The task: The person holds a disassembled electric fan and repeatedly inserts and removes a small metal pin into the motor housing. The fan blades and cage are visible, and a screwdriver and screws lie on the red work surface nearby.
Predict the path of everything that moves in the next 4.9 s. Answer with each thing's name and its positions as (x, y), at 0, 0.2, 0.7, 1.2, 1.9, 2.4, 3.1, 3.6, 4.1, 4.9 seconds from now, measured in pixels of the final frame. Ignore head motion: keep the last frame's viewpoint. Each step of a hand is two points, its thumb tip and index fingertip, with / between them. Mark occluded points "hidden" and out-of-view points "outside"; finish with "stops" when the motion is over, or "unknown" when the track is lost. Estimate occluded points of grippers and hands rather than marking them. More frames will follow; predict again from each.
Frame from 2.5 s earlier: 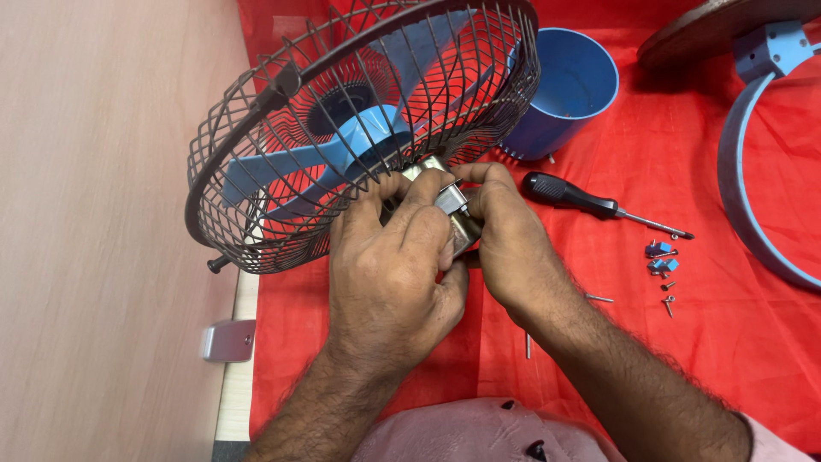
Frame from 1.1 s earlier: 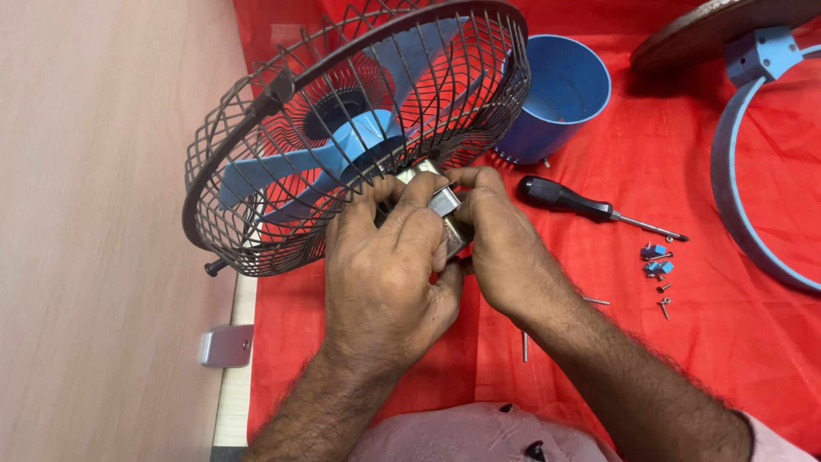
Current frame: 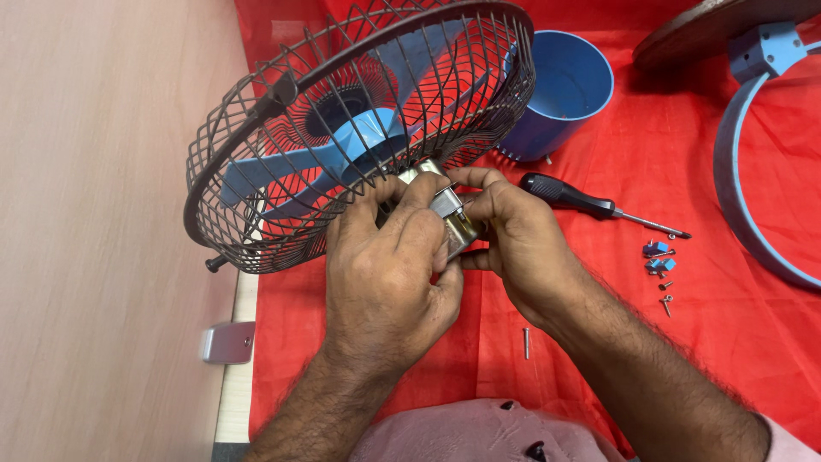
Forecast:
right hand: (475, 207)/(444, 180) (477, 205)/(445, 179) (477, 207)/(445, 181) (473, 211)/(443, 187) (478, 209)/(448, 183) (478, 210)/(449, 183) (470, 222)/(445, 204) (465, 223)/(456, 224) (482, 217)/(452, 187) (474, 218)/(446, 186)

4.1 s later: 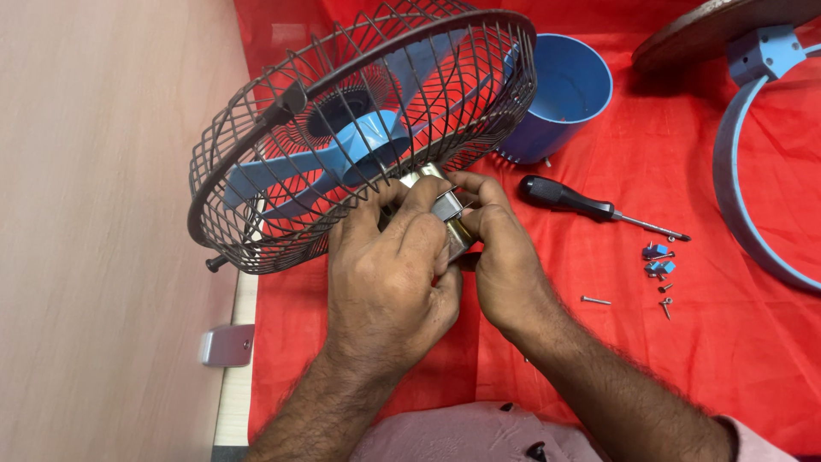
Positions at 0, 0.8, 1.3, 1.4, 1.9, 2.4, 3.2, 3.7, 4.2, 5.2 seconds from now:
right hand: (480, 217)/(451, 187) (473, 218)/(445, 186) (478, 215)/(447, 183) (475, 214)/(446, 184) (479, 217)/(450, 188) (467, 223)/(450, 219) (475, 217)/(446, 185) (470, 216)/(446, 179) (471, 220)/(444, 182) (473, 225)/(446, 190)

